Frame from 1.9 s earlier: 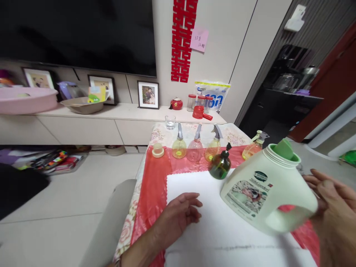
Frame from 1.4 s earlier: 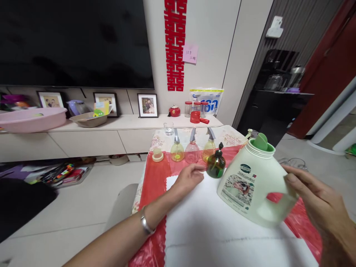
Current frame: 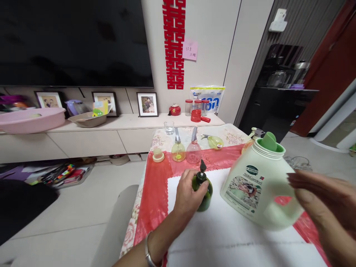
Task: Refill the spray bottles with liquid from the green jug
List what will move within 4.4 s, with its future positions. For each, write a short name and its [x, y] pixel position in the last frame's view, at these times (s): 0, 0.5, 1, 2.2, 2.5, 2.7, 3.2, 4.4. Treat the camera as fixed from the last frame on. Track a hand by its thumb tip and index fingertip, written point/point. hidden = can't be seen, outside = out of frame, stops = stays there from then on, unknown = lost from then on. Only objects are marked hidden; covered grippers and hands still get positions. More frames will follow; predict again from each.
black pump head with tube: [202, 171] [205, 175] [206, 175] [205, 177] [208, 179] [208, 178] [209, 179] [235, 184]
left hand: [204, 181]/[202, 178] [210, 199]/[202, 178] [211, 201]/[202, 177] [211, 202]/[202, 177] [214, 202]/[203, 178] [213, 203]/[202, 178] [214, 204]/[203, 178] [208, 202]/[198, 179]

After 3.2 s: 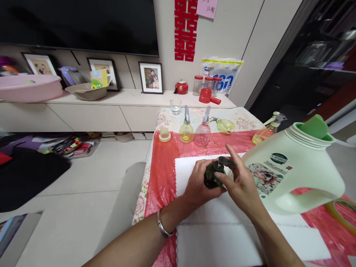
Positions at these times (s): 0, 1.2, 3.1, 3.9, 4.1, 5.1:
light green detergent jug: [290, 169] [290, 169] [290, 169] [286, 171] [283, 169] [280, 166]
black pump head with tube: [224, 163] [271, 174] [205, 161] stops
left hand: [225, 187]/[215, 162] [222, 186]/[213, 163] [212, 176]/[210, 164] [223, 195]/[214, 162] stops
right hand: [218, 170]/[226, 145] [259, 180]/[298, 147] [302, 194]/[298, 172] [297, 183]/[302, 173] [296, 177]/[304, 171] [298, 174]/[302, 172]

